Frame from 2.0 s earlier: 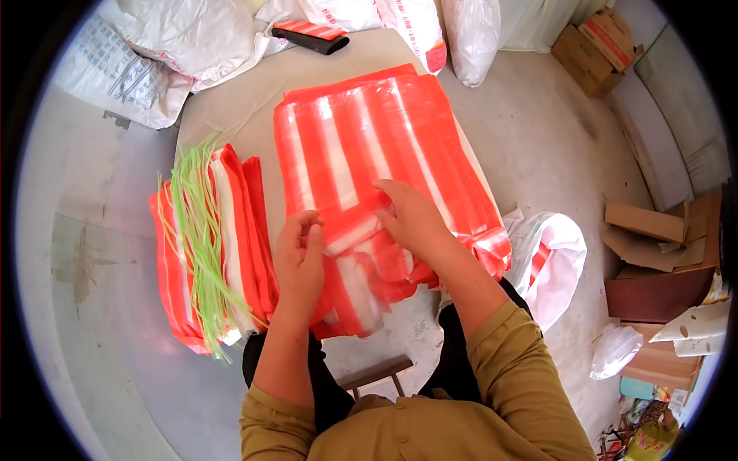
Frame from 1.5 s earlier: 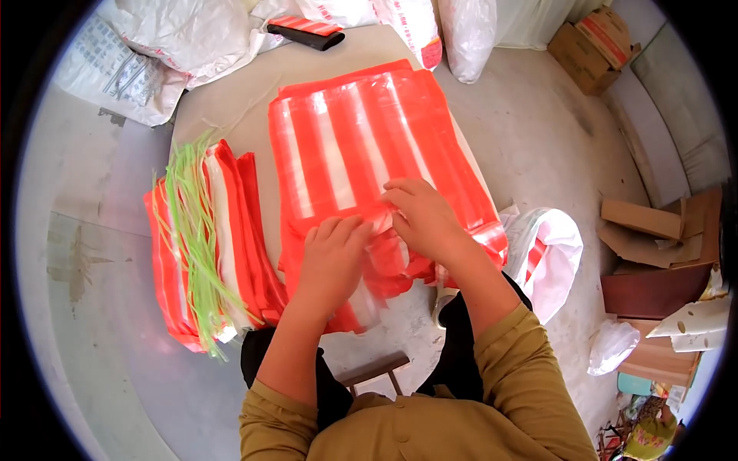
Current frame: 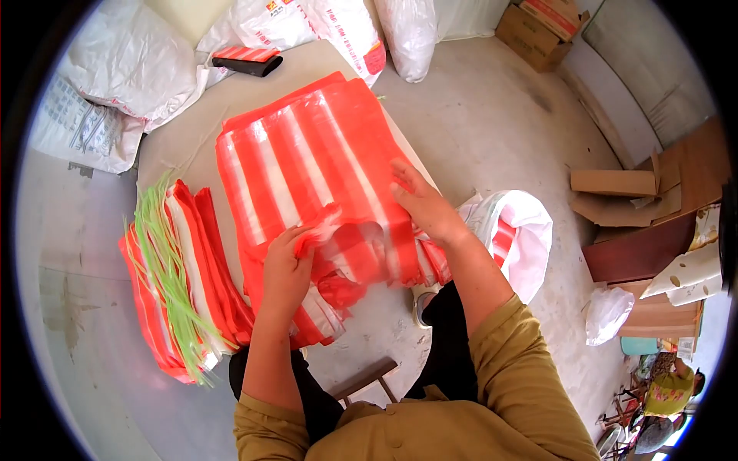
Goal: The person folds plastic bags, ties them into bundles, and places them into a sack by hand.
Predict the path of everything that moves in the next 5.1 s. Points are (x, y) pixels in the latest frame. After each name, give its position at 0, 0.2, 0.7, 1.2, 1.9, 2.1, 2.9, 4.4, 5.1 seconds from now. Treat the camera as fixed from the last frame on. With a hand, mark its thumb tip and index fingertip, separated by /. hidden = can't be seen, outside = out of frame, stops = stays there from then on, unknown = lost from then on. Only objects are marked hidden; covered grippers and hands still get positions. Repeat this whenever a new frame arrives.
red and white striped plastic bag: (317, 179) (313, 181) (312, 179) (311, 176) (311, 175) (307, 175) (298, 174) (302, 175) (310, 197)
left hand: (311, 246)/(312, 231) (313, 251)/(315, 231) (314, 271)/(332, 240) (315, 273)/(325, 255) (311, 271)/(337, 249) (311, 270)/(332, 250) (313, 240)/(305, 224) (292, 262)/(297, 239) (282, 259)/(275, 269)
right hand: (391, 186)/(393, 165) (397, 228)/(395, 187) (376, 218)/(366, 208) (344, 219)/(334, 208) (333, 227)/(330, 212) (338, 220)/(333, 207) (349, 243)/(331, 238) (355, 228)/(342, 225) (355, 218)/(366, 218)

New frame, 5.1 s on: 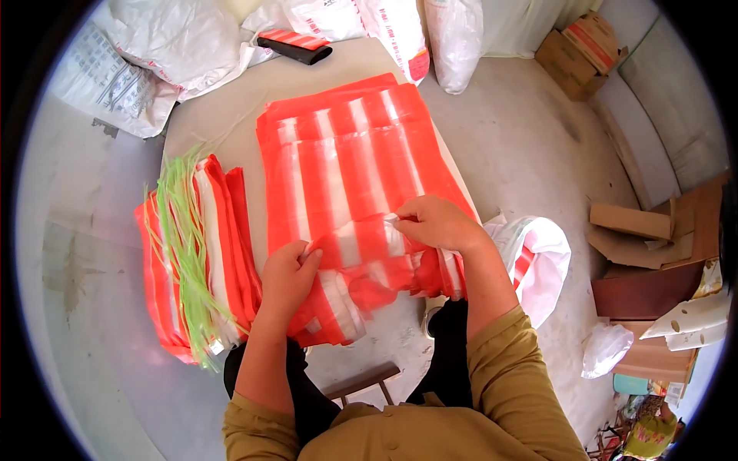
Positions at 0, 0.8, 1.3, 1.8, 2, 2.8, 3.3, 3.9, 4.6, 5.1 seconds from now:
red and white striped plastic bag: (355, 196) (359, 198) (362, 199) (361, 197) (360, 197) (363, 198) (361, 208) (362, 205) (360, 200) (366, 217)
left hand: (316, 254)/(308, 263) (303, 252)/(295, 248) (300, 245)/(293, 246) (298, 261)/(289, 248) (300, 272)/(295, 249) (288, 253)/(291, 245) (287, 230)/(274, 215) (303, 242)/(295, 218) (309, 254)/(312, 225) (303, 254)/(295, 235)
right hand: (399, 224)/(408, 225) (433, 218)/(430, 201) (450, 228)/(447, 213) (450, 227)/(448, 228) (448, 233)/(445, 226) (453, 216)/(448, 207) (442, 198)/(443, 191) (429, 219)/(424, 195) (432, 226)/(409, 202) (442, 221)/(436, 205)

